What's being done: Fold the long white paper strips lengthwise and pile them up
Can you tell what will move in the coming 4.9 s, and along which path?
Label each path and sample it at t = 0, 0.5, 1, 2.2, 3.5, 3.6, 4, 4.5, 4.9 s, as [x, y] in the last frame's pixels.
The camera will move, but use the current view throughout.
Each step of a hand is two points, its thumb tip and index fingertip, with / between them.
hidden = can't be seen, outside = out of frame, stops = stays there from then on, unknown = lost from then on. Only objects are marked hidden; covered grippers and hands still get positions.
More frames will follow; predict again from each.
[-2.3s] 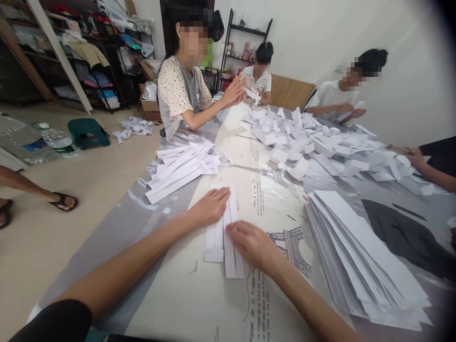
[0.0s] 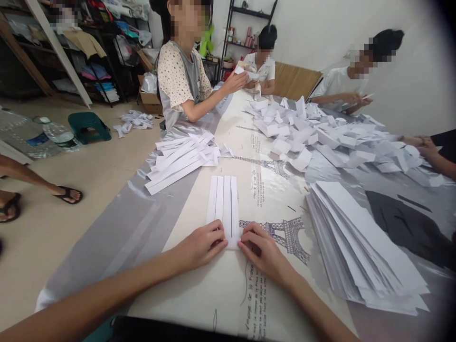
left hand: [225, 241]/[220, 249] [225, 234]/[226, 241] [225, 242]/[224, 243] [254, 278]/[243, 256] [251, 292]/[267, 256] [250, 291]/[267, 257] [253, 290]/[266, 261] [251, 280]/[266, 265] [209, 209]/[206, 217]
right hand: [242, 243]/[242, 249] [243, 246]/[233, 244] [239, 263]/[233, 248] [237, 214]/[240, 208] [244, 217]/[245, 207] [244, 217]/[245, 206] [244, 219]/[238, 209] [247, 222]/[243, 211] [247, 226]/[238, 219]

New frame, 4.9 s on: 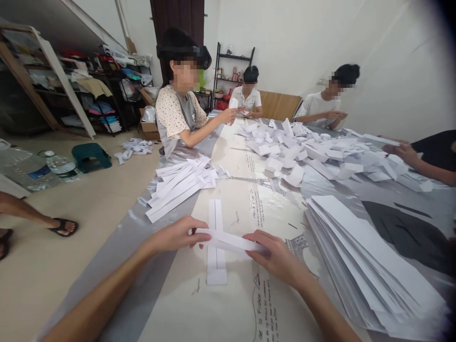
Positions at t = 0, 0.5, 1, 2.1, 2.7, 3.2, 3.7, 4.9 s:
folded white paper strip: [230, 241] [178, 178] [181, 182] [181, 182] [181, 182] [181, 182] [181, 182] hidden
long white paper strip: hidden hidden [374, 250] [375, 255] [372, 252] [255, 221] [233, 244] [232, 245]
left hand: [211, 234]/[208, 243] [161, 192]/[157, 193] [209, 227]/[216, 217] [208, 233]/[218, 222] [209, 232]/[219, 223] [211, 229]/[219, 222] [230, 220]/[226, 227] [217, 207]/[210, 220]
right hand: [250, 250]/[240, 242] [327, 224]/[327, 218] [328, 223]/[328, 224] [328, 223]/[330, 219] [347, 218]/[345, 218] [278, 205]/[276, 204] [239, 225]/[243, 217] [234, 238]/[231, 240]

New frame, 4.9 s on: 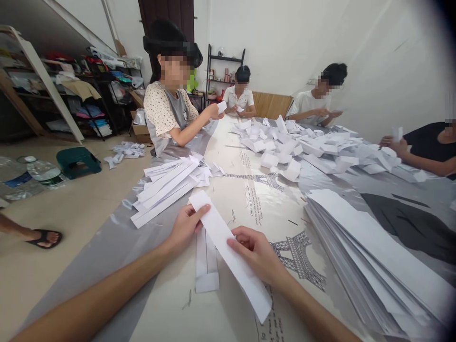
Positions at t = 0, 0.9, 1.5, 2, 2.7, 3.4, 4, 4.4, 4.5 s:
folded white paper strip with end tab: [206, 249] [206, 249] [206, 249] [206, 249] [210, 255] [212, 254] [209, 254] [212, 256] [213, 255]
long white paper strip: [227, 247] [247, 226] [242, 216] [225, 244] [225, 246] [226, 247] [223, 245] [225, 243] [227, 243]
left hand: [210, 205]/[202, 220] [200, 232]/[190, 241] [229, 241]/[221, 266] [212, 228]/[215, 213] [218, 238]/[214, 219] [214, 230]/[216, 214] [215, 230]/[215, 214] [215, 232]/[211, 213] [216, 232]/[211, 213]
right hand: [229, 239]/[226, 241] [284, 209]/[287, 219] [264, 207]/[253, 203] [236, 247]/[227, 237] [225, 264]/[220, 237] [234, 253]/[218, 243] [227, 268]/[218, 243] [237, 270]/[225, 251] [240, 271]/[228, 253]

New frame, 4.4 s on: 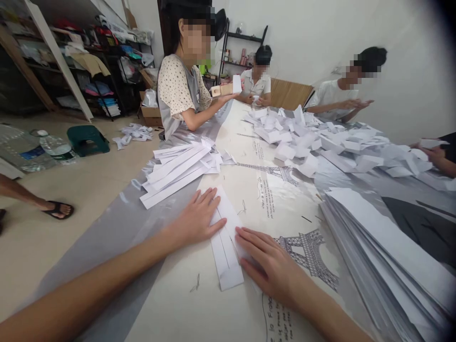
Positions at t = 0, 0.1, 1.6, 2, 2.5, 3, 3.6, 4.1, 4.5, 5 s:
left hand: [225, 219]/[221, 199] [225, 219]/[220, 200] [225, 217]/[212, 195] [227, 219]/[212, 196] [227, 216]/[213, 196] [227, 215]/[213, 194] [230, 216]/[214, 191] [229, 216]/[215, 189] [228, 216]/[215, 188] [222, 209]/[213, 186]
right hand: [247, 258]/[234, 238] [249, 260]/[238, 240] [268, 260]/[248, 247] [270, 264]/[247, 250] [266, 270]/[246, 251] [268, 269]/[246, 250] [265, 269]/[246, 251] [250, 249]/[251, 258] [243, 239]/[233, 231] [280, 287]/[257, 266]

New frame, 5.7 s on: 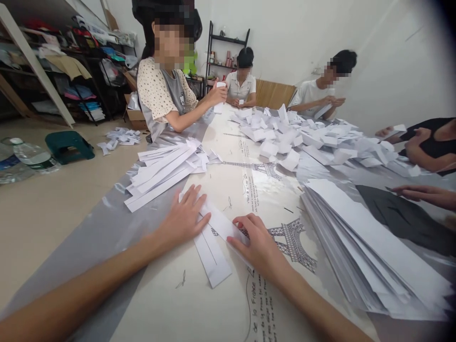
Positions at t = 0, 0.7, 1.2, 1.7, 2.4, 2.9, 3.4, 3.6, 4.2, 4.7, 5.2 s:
folded white paper strip with end tab: [206, 245] [205, 246] [207, 250] [208, 251] [208, 251] [208, 251] [208, 251] [208, 251] [202, 239] [202, 238] [211, 237]
long white paper strip: [224, 226] [225, 229] [226, 229] [223, 225] [219, 223] [224, 221] [226, 219] [225, 218] [229, 218] [238, 209] [222, 217]
left hand: [207, 213]/[206, 198] [207, 215]/[206, 221] [209, 225]/[206, 229] [202, 218]/[195, 224] [196, 213]/[187, 215] [215, 242]/[220, 218] [218, 241]/[229, 219] [213, 231]/[221, 208] [203, 213]/[207, 193] [209, 219]/[196, 220] [215, 228]/[209, 216]
right hand: [234, 236]/[234, 228] [250, 234]/[245, 241] [245, 237]/[241, 242] [248, 229]/[238, 227] [257, 236]/[235, 231] [259, 251]/[231, 225] [243, 247]/[231, 229] [245, 246]/[233, 232] [253, 233]/[255, 234] [257, 231]/[262, 239] [242, 244]/[247, 247]

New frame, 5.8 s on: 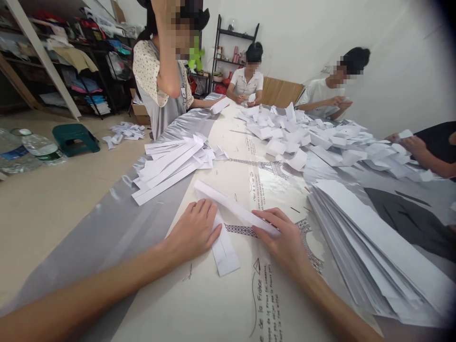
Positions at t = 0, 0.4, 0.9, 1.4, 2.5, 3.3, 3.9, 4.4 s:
folded white paper strip with end tab: [217, 236] [217, 236] [217, 236] [217, 236] [211, 229] [211, 222] stops
long white paper strip: [236, 208] [236, 209] [237, 220] [237, 223] [229, 230] stops
left hand: [220, 224]/[215, 213] [221, 224]/[216, 213] [220, 222]/[219, 206] [222, 222]/[222, 211] [225, 219]/[229, 196] [228, 207]/[229, 192] [232, 209]/[229, 187] [232, 210]/[231, 187]
right hand: [258, 225]/[252, 215] [259, 224]/[255, 225] [250, 228]/[251, 211] [250, 226]/[242, 221] [239, 292]/[223, 256] [232, 290]/[222, 247] [233, 280]/[223, 246] [237, 275]/[228, 270]

